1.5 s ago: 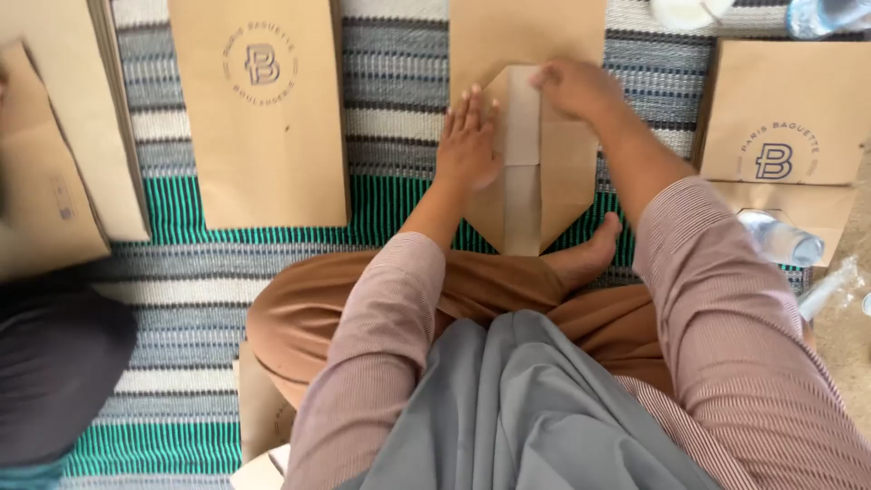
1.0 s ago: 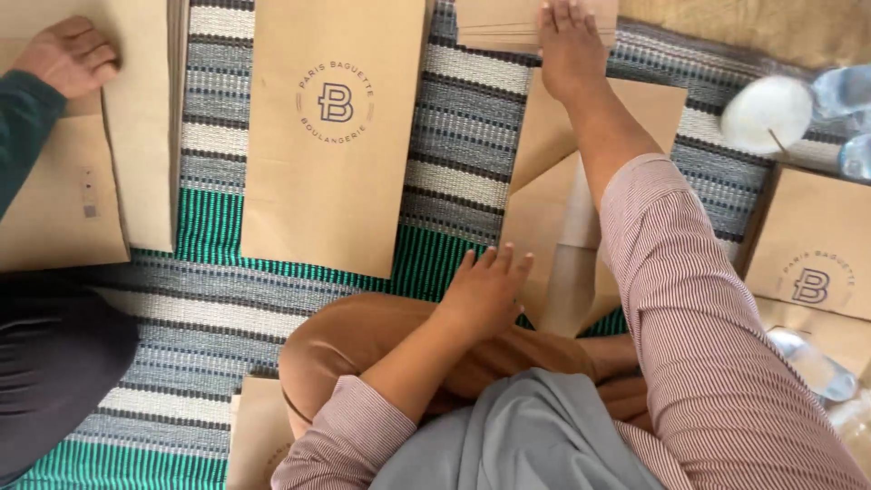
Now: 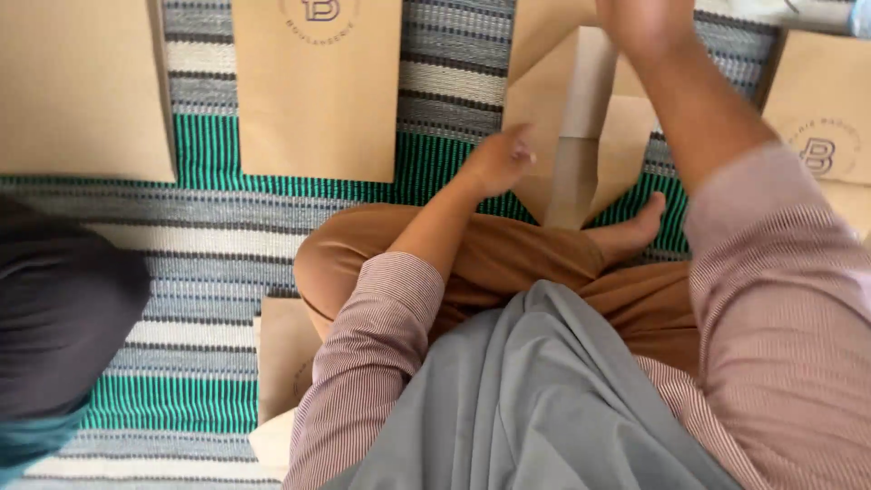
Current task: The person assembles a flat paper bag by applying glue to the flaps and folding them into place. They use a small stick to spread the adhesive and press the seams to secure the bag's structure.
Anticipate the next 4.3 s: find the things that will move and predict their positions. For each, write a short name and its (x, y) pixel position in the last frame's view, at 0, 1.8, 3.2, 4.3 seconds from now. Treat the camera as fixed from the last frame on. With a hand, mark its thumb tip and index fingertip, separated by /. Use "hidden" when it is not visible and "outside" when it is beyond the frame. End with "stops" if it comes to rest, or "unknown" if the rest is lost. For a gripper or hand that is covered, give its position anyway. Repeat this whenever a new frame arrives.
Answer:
thin wooden glue stick: (791, 5) hidden hidden (751, 128)
white cup of glue: outside outside (753, 19) (742, 116)
left hand: (532, 151)/(527, 132) (522, 176)/(506, 143) (518, 172)/(507, 154) (522, 177)/(523, 157)

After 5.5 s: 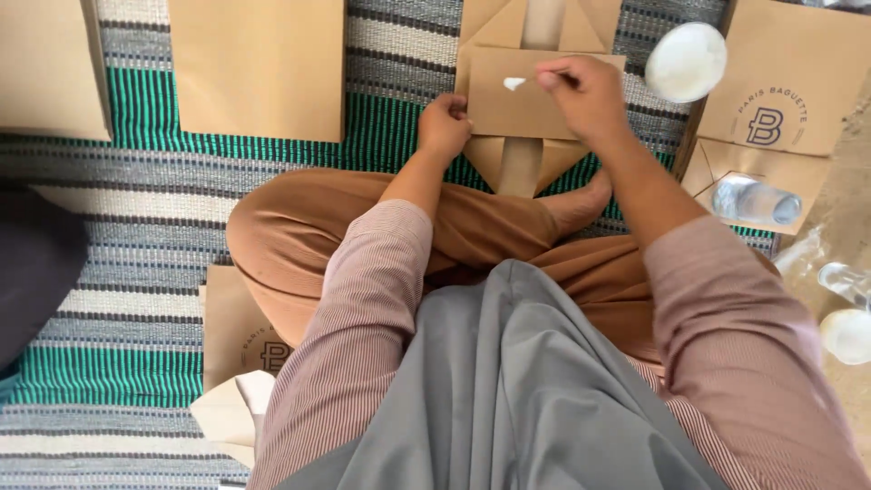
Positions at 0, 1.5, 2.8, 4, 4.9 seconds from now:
thin wooden glue stick: (536, 79) (488, 69) (528, 112) (538, 93) (692, 59)
right hand: (543, 75)/(537, 66) (487, 67)/(483, 63) (522, 124)/(523, 122) (540, 85)/(535, 88) (696, 55)/(692, 52)

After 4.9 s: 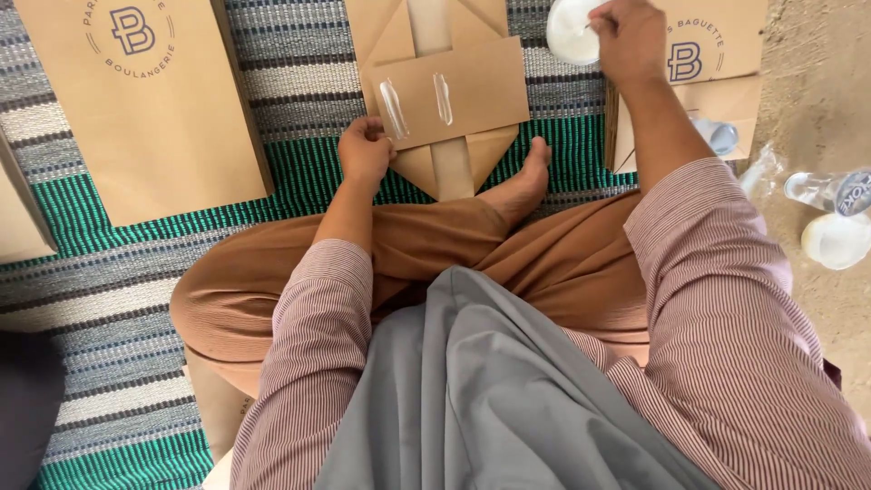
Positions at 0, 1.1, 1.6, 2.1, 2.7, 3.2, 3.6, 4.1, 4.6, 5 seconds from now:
rectangular cardboard insert: (450, 93) (452, 97) (450, 97) (449, 95) (451, 96) (450, 95) (446, 81) (465, 81) (511, 93) (470, 97)
thin wooden glue stick: (591, 24) (499, 83) (497, 78) (492, 68) (501, 98) (592, 2) (601, 24) stops
left hand: (384, 144)/(387, 125) (387, 146)/(392, 126) (383, 144)/(389, 126) (383, 145)/(389, 125) (383, 146)/(389, 126) (384, 144)/(389, 125) (384, 137)/(377, 119) (394, 128)/(390, 101) (432, 145)/(378, 99) (367, 134)/(341, 106)
right hand: (593, 20)/(588, 18) (507, 70)/(503, 73) (501, 78)/(498, 77) (497, 65)/(494, 62) (502, 97)/(501, 97) outside/(608, 8) (577, 32)/outside (528, 139)/(516, 16) (562, 142)/(562, 36) (521, 145)/(511, 51)

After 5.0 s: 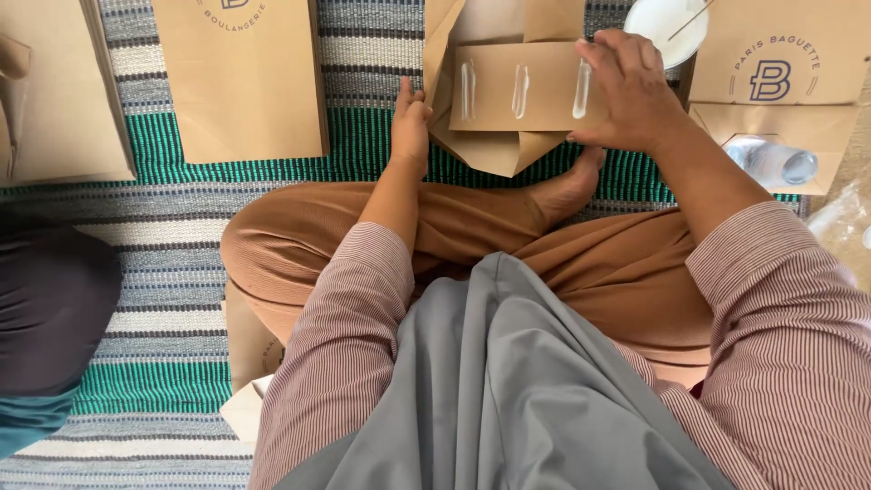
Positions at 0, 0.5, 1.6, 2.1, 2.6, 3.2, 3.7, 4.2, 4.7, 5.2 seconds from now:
rectangular cardboard insert: (531, 86) (508, 89) (505, 90) stops
left hand: (423, 110)/(404, 81) (425, 113)/(411, 79) (440, 114)/(430, 82) (447, 115)/(435, 85) (469, 107)/(445, 81) (460, 105)/(444, 82) (461, 105)/(444, 82) (464, 106)/(444, 81) (451, 114)/(447, 83) (464, 121)/(447, 79)
right hand: (575, 141)/(582, 43) (544, 140)/(549, 48) (536, 138)/(553, 46) (534, 141)/(551, 49) (534, 140)/(550, 48) (536, 138)/(553, 46) (534, 144)/(547, 49) stops

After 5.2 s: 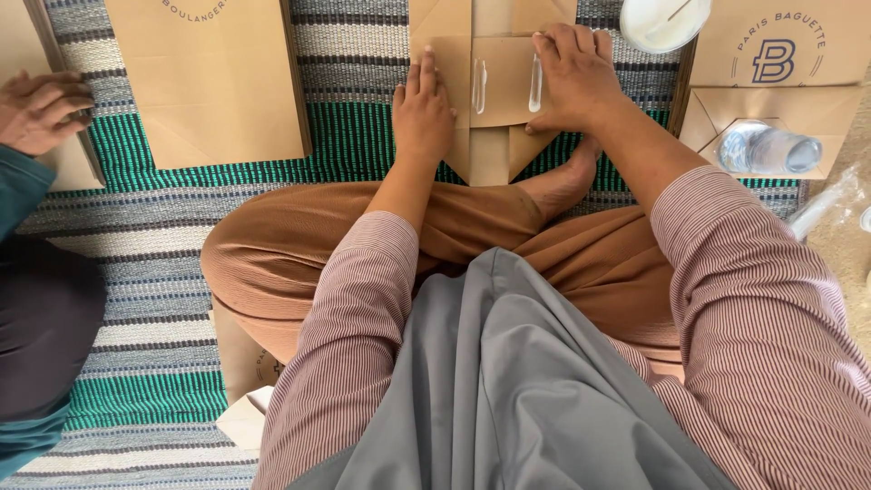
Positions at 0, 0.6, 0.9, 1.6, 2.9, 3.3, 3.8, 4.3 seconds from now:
left hand: (454, 111)/(433, 67) (452, 110)/(446, 61) (457, 107)/(448, 61) (465, 89)/(463, 51) (497, 69)/(471, 36) (523, 67)/(475, 29) (541, 97)/(502, 41) (498, 108)/(511, 60)
right hand: (526, 136)/(539, 32) (527, 131)/(539, 29) (526, 134)/(538, 32) (528, 139)/(534, 31) (528, 95)/(522, 68) (591, 85)/(582, 80) stops

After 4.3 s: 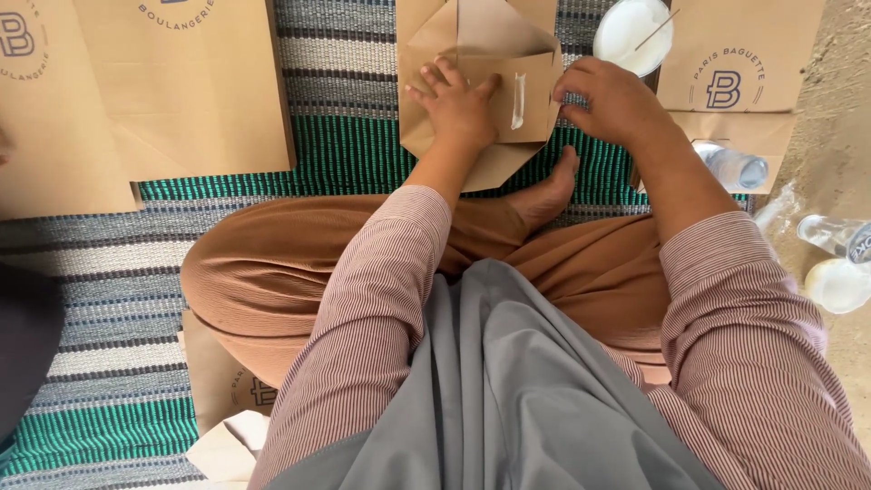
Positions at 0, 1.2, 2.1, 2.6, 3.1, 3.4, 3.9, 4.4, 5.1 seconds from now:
left hand: (485, 124)/(496, 79) (527, 145)/(495, 82) (531, 138)/(498, 68) (533, 136)/(500, 65) (532, 130)/(499, 64) (532, 132)/(498, 64) (533, 130)/(498, 65) (533, 132)/(499, 67) (458, 100)/(471, 64)
right hand: (568, 110)/(558, 100) (564, 114)/(553, 94) (566, 114)/(562, 101) (557, 116)/(560, 102) (549, 113)/(540, 90) (547, 109)/(538, 86) (549, 109)/(539, 87) (546, 113)/(536, 88) (523, 105)/(531, 56)

